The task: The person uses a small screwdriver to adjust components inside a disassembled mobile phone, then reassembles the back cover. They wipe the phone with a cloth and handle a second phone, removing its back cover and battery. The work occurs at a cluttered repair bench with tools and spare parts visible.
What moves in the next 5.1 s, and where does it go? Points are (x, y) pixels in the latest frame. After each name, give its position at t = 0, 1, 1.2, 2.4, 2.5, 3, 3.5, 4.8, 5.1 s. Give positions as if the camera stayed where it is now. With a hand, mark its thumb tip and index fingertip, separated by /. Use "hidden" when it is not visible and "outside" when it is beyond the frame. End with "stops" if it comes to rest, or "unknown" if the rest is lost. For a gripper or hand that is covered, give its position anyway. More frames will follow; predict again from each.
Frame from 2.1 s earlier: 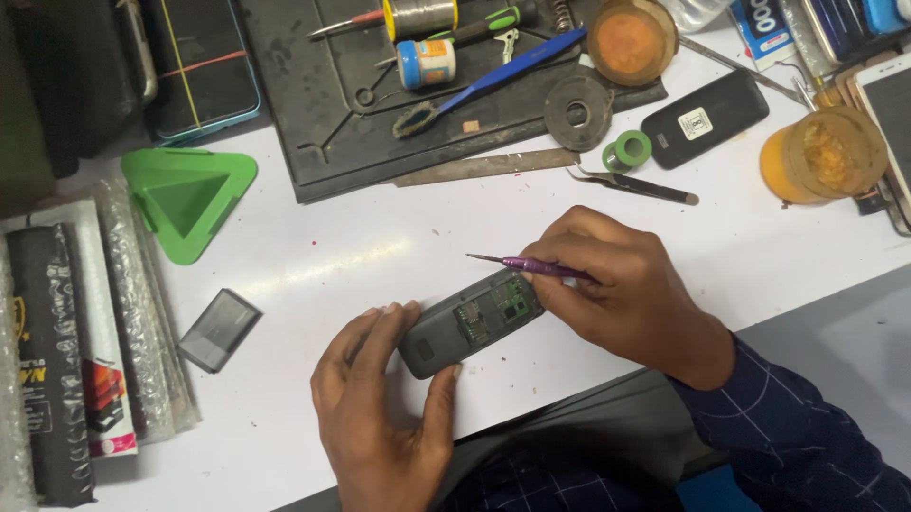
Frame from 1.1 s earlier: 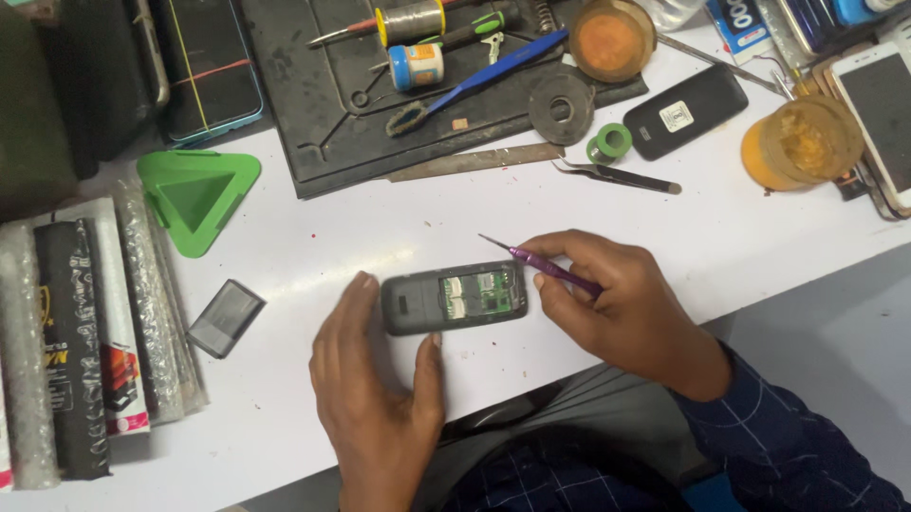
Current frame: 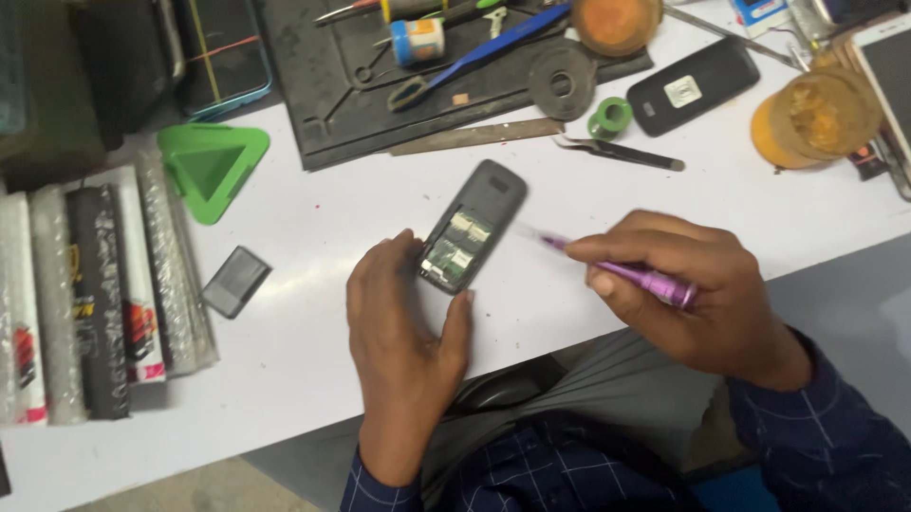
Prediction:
dark grey keypad phone: (473, 226) (462, 243) (449, 250) (492, 194) (492, 190) (489, 205) stops
purple screwdriver: (615, 267) (496, 289) hidden hidden hidden hidden hidden hidden hidden
left hand: (461, 295)/(406, 235) (448, 306)/(395, 246) (446, 310)/(393, 249) (446, 308)/(402, 254) (446, 308)/(397, 252) (452, 305)/(396, 250) stops
right hand: (598, 279)/(575, 246) (471, 319)/(463, 298) (460, 322)/(477, 285) (514, 330)/(495, 309) (519, 329)/(501, 306) (524, 339)/(496, 305) (521, 346)/(479, 300) (507, 341)/(482, 295) (514, 341)/(480, 294)

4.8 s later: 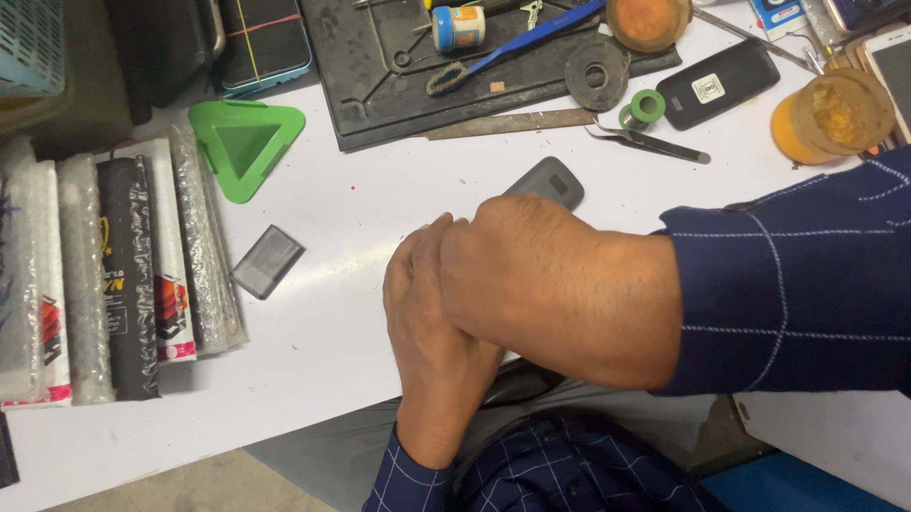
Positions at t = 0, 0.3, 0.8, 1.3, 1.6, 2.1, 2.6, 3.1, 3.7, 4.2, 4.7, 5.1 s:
dark grey keypad phone: (544, 183) (544, 184) (545, 185) (495, 254) (507, 254) (544, 197) (548, 231) (530, 207) (552, 220) (556, 230) (555, 247) (551, 252)
purple screwdriver: hidden hidden hidden hidden (380, 190) (415, 172) stops
phone battery: (268, 262) (268, 262) (268, 262) (268, 262) (268, 262) (268, 273) (634, 155) (639, 231) (590, 240) (574, 260) (565, 279) (563, 284)
left hand: (510, 281)/(456, 222) (509, 279)/(454, 223) (511, 281)/(454, 222) (500, 287)/(449, 224) (518, 287)/(472, 235) (492, 297)/(479, 265) (529, 276)/(506, 226) (541, 260)/(534, 230) (480, 241)/(541, 209) (510, 240)/(549, 211) (535, 238)/(560, 219) (540, 250)/(556, 229)
right hand: (574, 313)/(550, 267) (581, 312)/(546, 266) (584, 316)/(558, 275) (520, 224)/(504, 199) (411, 200)/(410, 181) (313, 240)/(296, 241) (661, 155)/(633, 131) (671, 212)/(639, 188) (614, 239)/(608, 203) (587, 248)/(574, 216) (573, 265)/(597, 174) (573, 257)/(570, 188)

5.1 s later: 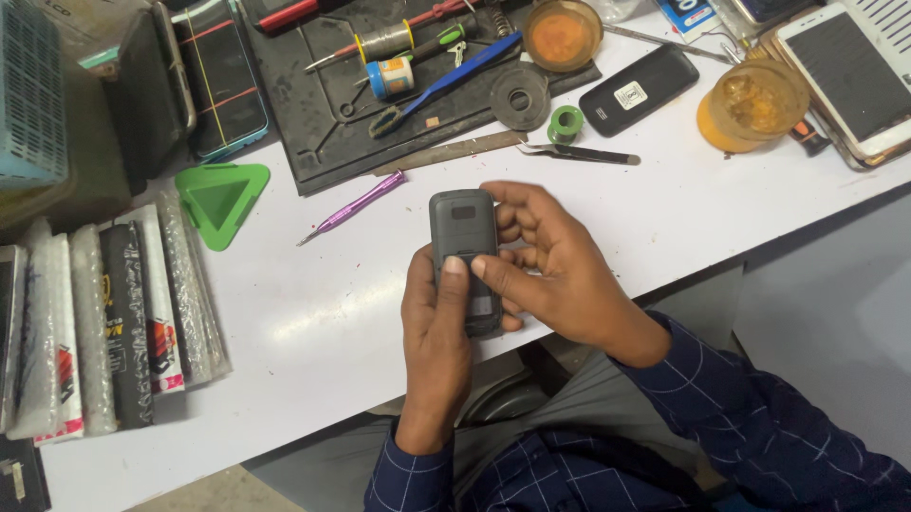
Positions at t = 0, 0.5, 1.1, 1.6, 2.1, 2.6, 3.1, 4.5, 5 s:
dark grey keypad phone: (465, 262) (461, 257) (454, 253) (453, 243) (452, 238) (451, 237) (448, 237) (453, 237) (499, 238)
phone battery: (475, 290) (471, 283) (465, 268) (466, 255) hidden hidden hidden hidden hidden
black phone back cover: (639, 90) (639, 90) (624, 93) (583, 132) (464, 238) (459, 235) (457, 235) (459, 236) (505, 234)
left hand: (449, 261)/(474, 241) (448, 259)/(469, 240) (426, 259)/(453, 217) (440, 263)/(451, 219) (437, 267)/(448, 222) (443, 269)/(442, 219) (444, 270)/(435, 218) (449, 270)/(438, 223) (476, 250)/(480, 223)
right hand: (481, 264)/(480, 202) (489, 259)/(474, 228) (674, 97)/(622, 53) (600, 127)/(599, 96) (473, 288)/(457, 219) (465, 290)/(452, 213) (463, 291)/(450, 218) (470, 297)/(459, 230) (537, 258)/(522, 226)

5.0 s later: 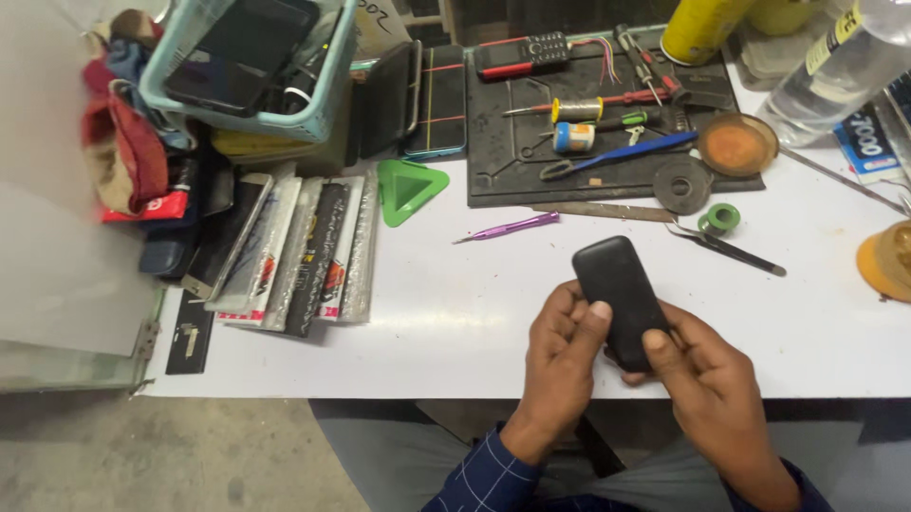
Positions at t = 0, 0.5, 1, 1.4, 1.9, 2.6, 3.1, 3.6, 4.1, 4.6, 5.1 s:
dark grey keypad phone: (622, 303) (625, 320) (628, 333) (610, 337) (652, 393) (657, 359) (480, 116) (444, 78) (441, 86) stops
black phone back cover: (622, 303) (625, 320) (628, 333) (610, 337) hidden hidden hidden hidden hidden hidden hidden
left hand: (602, 306)/(609, 284) (593, 280)/(606, 267) (590, 285)/(605, 282) (591, 291)/(599, 309) (657, 324)/(625, 370) (651, 338)/(633, 342) (434, 138)/(456, 144) (423, 92)/(437, 104) (373, 201)/(375, 192) (182, 270)/(159, 245) (167, 255)/(157, 255)
right hand: (654, 334)/(643, 301) (644, 352)/(647, 318) (630, 368)/(633, 333) (652, 357)/(611, 337) (701, 351)/(648, 360) (712, 316)/(679, 342) (678, 324)/(668, 328) (664, 327)/(667, 336) (664, 321)/(671, 327) stops

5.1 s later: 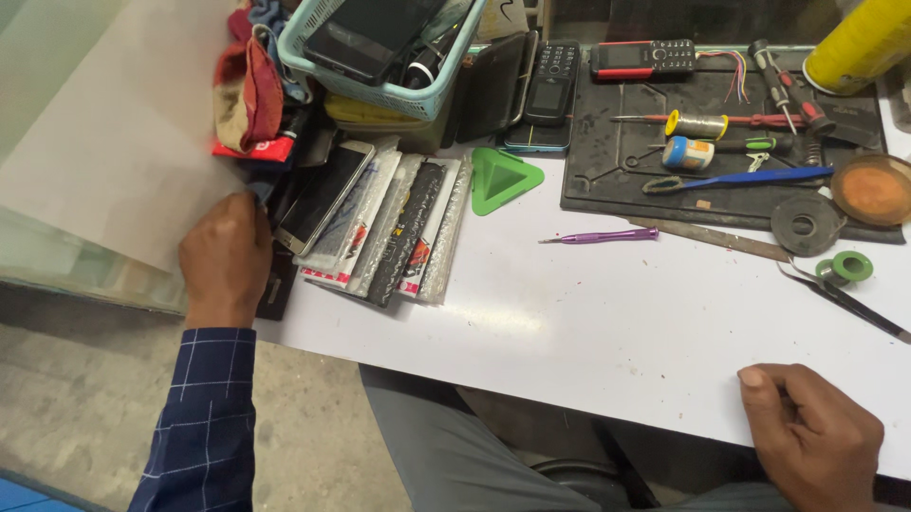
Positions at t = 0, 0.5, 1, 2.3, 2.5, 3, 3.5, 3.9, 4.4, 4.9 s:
black phone with worn keypad: (262, 189) (252, 173) (266, 190) (597, 293) (670, 321) (675, 331) (668, 328) (652, 311) stops
blue toothbrush: (739, 179) (739, 179) (739, 179) (739, 179) (739, 179) (725, 184) (731, 160) (720, 347) (780, 304) (900, 273)
red, beige and blue cloth: (251, 82) (251, 82) (251, 82) (251, 82) (251, 82) (251, 82) (251, 82) (251, 82) (256, 103) (321, 194)
left hand: (259, 208)/(250, 207) (248, 190)/(250, 182) (265, 217)/(278, 200) (536, 290)/(542, 281) (618, 309)/(620, 300) (635, 366)/(617, 296) (634, 364)/(612, 292) (640, 361)/(601, 286) (378, 158)/(314, 121) (379, 316)/(346, 291)
right hand: (746, 372)/(757, 385) (744, 372)/(757, 385) (744, 372)/(755, 381) (763, 381)/(772, 371) (769, 381)/(778, 364) (790, 213)/(786, 196) (753, 181)/(759, 156) (741, 377)/(722, 334) (787, 333)/(801, 286) (783, 412)/(803, 300)

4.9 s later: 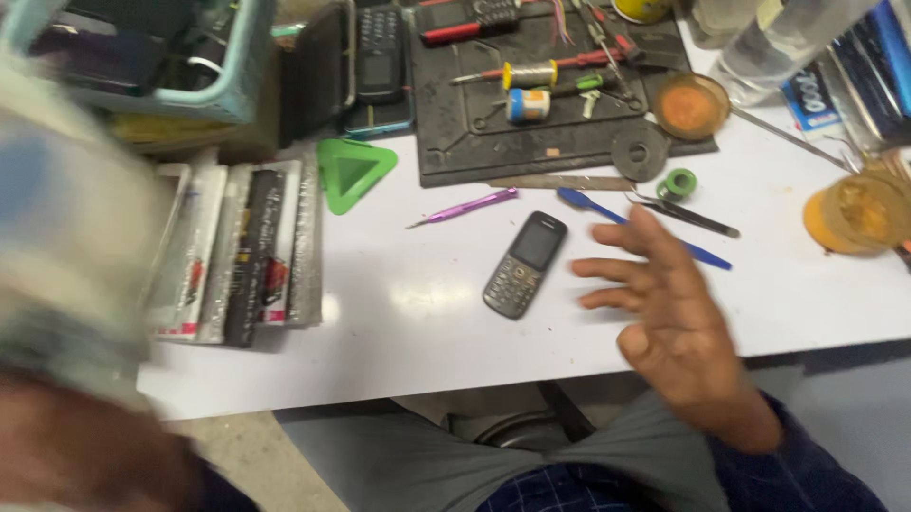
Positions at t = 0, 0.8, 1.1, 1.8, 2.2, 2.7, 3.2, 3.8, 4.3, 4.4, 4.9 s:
purple screwdriver: (465, 206) (474, 210) (478, 211) (364, 182) (306, 249) (324, 252) (422, 259) (542, 267) stops
black phone with worn keypad: (525, 265) (481, 224) (447, 186) (320, 201) (259, 264) (284, 271) (427, 256) (403, 229) (520, 266) (542, 273) hidden
red, beige and blue cloth: (71, 242) (685, 252) (606, 281) (524, 264) (435, 275) (415, 309) (628, 290) outside (574, 294) (623, 274) (578, 306)
left hand: (206, 363)/(151, 347) (486, 255)/(454, 226) (462, 225)/(432, 181) (346, 223)/(318, 190) (303, 276)/(264, 244) (315, 290)/(282, 255) (426, 284)/(413, 236) (395, 209)/(428, 188) (520, 270)/(551, 241) (538, 286)/(563, 258) (576, 309)/(598, 263)
right hand: (627, 332)/(628, 223) (663, 245)/(664, 207) (601, 281)/(597, 239) (496, 277)/(441, 257) (409, 280)/(373, 268) (371, 316)/(344, 323) (615, 328)/(614, 276) (904, 481)/outside (542, 248)/(534, 205) (600, 195)/(592, 169) (524, 319)/(537, 231)

